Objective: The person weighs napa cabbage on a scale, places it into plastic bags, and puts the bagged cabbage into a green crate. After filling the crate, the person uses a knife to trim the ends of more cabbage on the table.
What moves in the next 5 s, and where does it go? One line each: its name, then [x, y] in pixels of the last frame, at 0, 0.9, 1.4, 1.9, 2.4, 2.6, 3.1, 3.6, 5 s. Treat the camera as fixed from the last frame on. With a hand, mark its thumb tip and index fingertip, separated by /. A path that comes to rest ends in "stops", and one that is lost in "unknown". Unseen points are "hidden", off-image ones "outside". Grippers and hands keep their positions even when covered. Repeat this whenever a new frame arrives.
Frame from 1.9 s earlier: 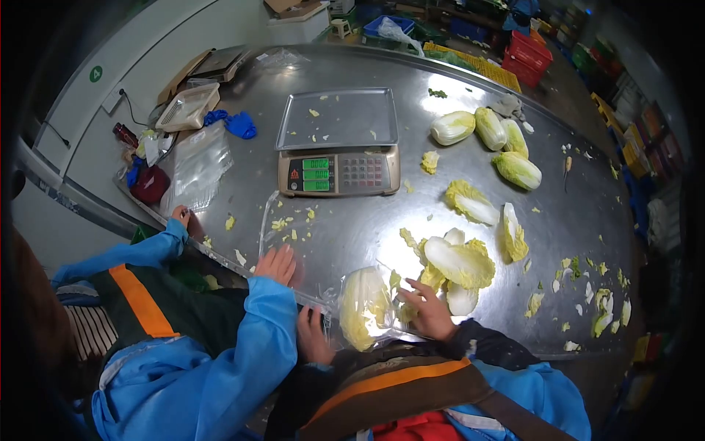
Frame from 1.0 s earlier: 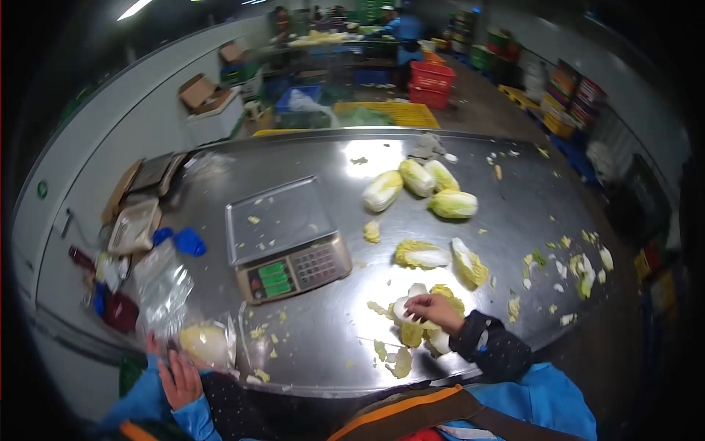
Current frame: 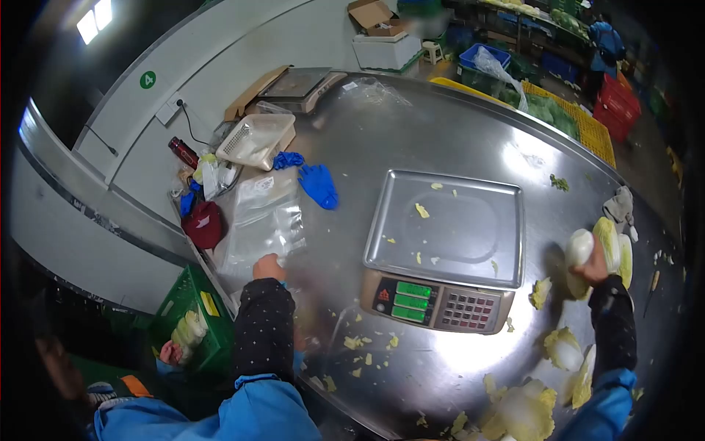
napa cabbage: [579, 260] [498, 244] [490, 260] outside [436, 439] outside outside outside outside
clear plastic bag: [264, 226] [280, 231] [314, 306] [363, 391] outside outside outside outside outside
left hand: [277, 264]/[278, 257] [271, 254]/[270, 253] [335, 351]/[337, 344] [379, 418]/[384, 398] outside outside outside outside outside/[415, 440]
right hand: [572, 273]/[582, 231] [545, 269]/[556, 217] [498, 307]/[506, 247] outside/[439, 430] outside/[450, 438] outside outside outside outside

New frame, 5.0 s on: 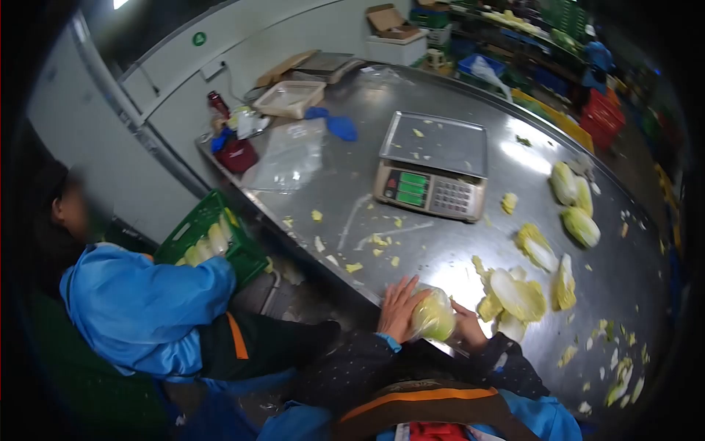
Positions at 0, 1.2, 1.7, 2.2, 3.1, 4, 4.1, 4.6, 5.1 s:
napa cabbage: [563, 182] [563, 182] [563, 182] [542, 172] [483, 150] [443, 299] [447, 288] [438, 286] [439, 249]
clear plastic bag: hidden [298, 150] hidden hidden [365, 199] [392, 238] [412, 245] [417, 259] [412, 235]
left hand: [421, 312]/[424, 288] [306, 170]/[300, 167] unknown
right hand: [445, 318]/[441, 299] [519, 259]/[518, 260] unknown

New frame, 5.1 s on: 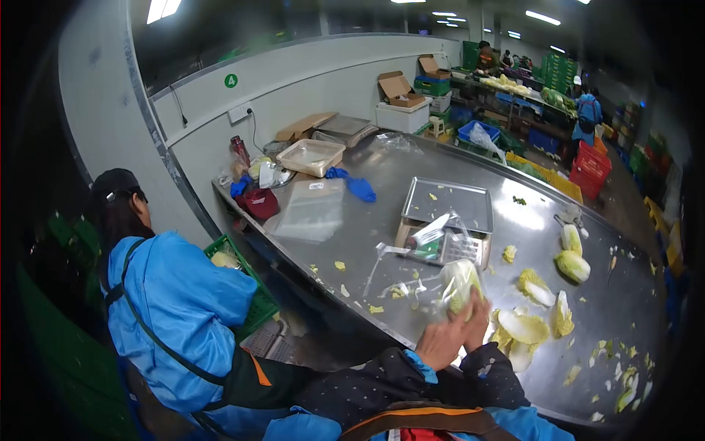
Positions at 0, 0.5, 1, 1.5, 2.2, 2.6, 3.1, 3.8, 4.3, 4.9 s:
napa cabbage: [462, 287] [451, 284] [466, 325] [458, 339] [458, 339] [458, 339] [458, 339] [458, 339] [458, 339] [450, 348]
clear plastic bag: [441, 276] [447, 280] [461, 337] [452, 350] [453, 349] [455, 353] [454, 343] [454, 347] [451, 354] [441, 354]
left hand: [459, 341]/[469, 323] [464, 368]/[470, 353] [435, 401]/[430, 399] [412, 407]/[415, 406] [420, 398]/[423, 395] [429, 378]/[440, 373] [431, 381]/[438, 370] [437, 378]/[445, 371] [430, 369]/[441, 361] [425, 344]/[422, 344]
right hand: [448, 316]/[471, 287] [434, 308]/[462, 282] [449, 337]/[478, 322] [411, 402]/[420, 396] [424, 394]/[428, 391] [516, 429]/[515, 438] [425, 384]/[431, 375] [432, 385]/[435, 376] [513, 412]/[516, 395] [471, 348]/[472, 338]

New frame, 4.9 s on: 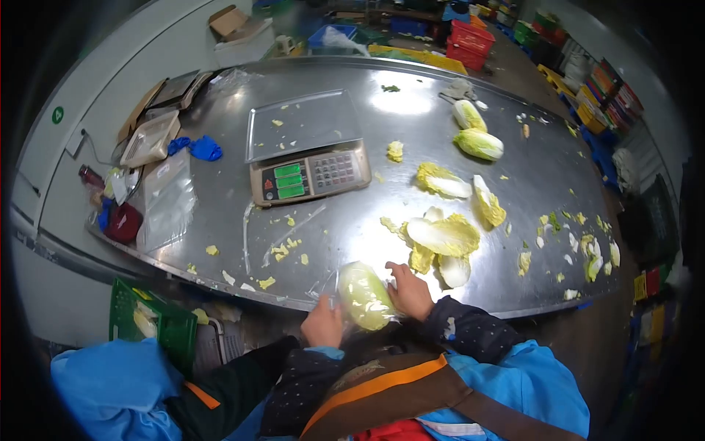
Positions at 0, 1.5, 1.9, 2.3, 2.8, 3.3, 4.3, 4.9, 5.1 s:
napa cabbage: [366, 295] hidden hidden [113, 326] hidden hidden hidden hidden hidden
napa cabbage: [469, 116] hidden [442, 106] [320, 122] [330, 124] [330, 124] [309, 255] [331, 236] [303, 225]
clear plastic bag: [362, 299] hidden hidden [113, 326] hidden hidden hidden hidden hidden
clear plastic bag: hidden hidden hidden [165, 186] [172, 195] [167, 190] [262, 198] [314, 218] [299, 236]

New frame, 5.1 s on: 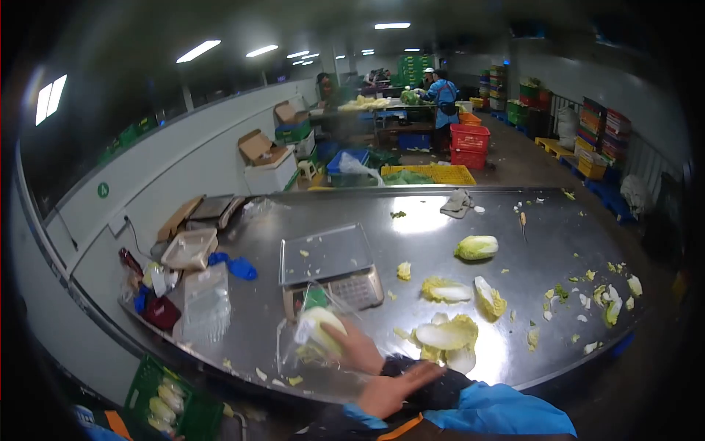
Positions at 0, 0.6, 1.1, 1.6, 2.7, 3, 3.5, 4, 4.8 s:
napa cabbage: [325, 331] [350, 373] [348, 403] [348, 403] [189, 378] [138, 415] outside [140, 416] hidden
clear plastic bag: [322, 336] [339, 391] [341, 422] [347, 422] [182, 379] [140, 417] outside [140, 418] hidden
left hand: [393, 392]/[416, 371] [381, 440]/outside outside [349, 439]/[354, 433] [195, 387]/[204, 380] [138, 418]/[144, 419] outside [159, 384]/[154, 380] [214, 325]/[211, 319]
right hand: [333, 352]/[330, 324] [350, 377]/[361, 359] outside [418, 428]/[415, 406] [240, 390]/[228, 373] [235, 371]/[234, 369] [213, 375]/[213, 374] [224, 392]/[228, 390] [472, 289]/[472, 290]

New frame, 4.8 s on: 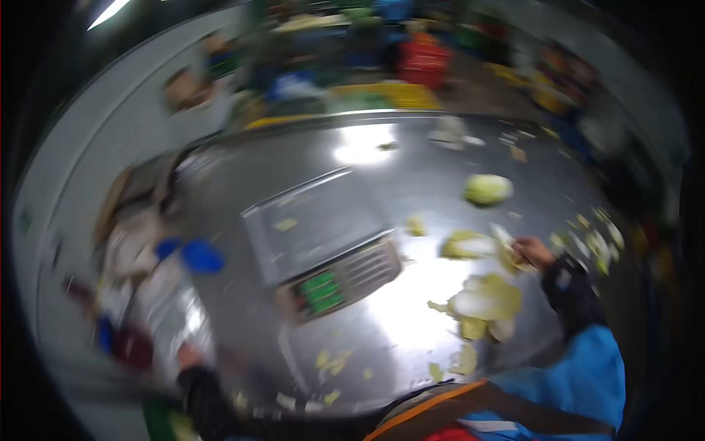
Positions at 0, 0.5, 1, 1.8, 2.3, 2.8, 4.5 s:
napa cabbage: [488, 190] hidden hidden [376, 215] [443, 346] [395, 355] [432, 415]
clear plastic bag: [176, 320] hidden hidden [312, 352] [323, 369] [399, 377] [437, 426]

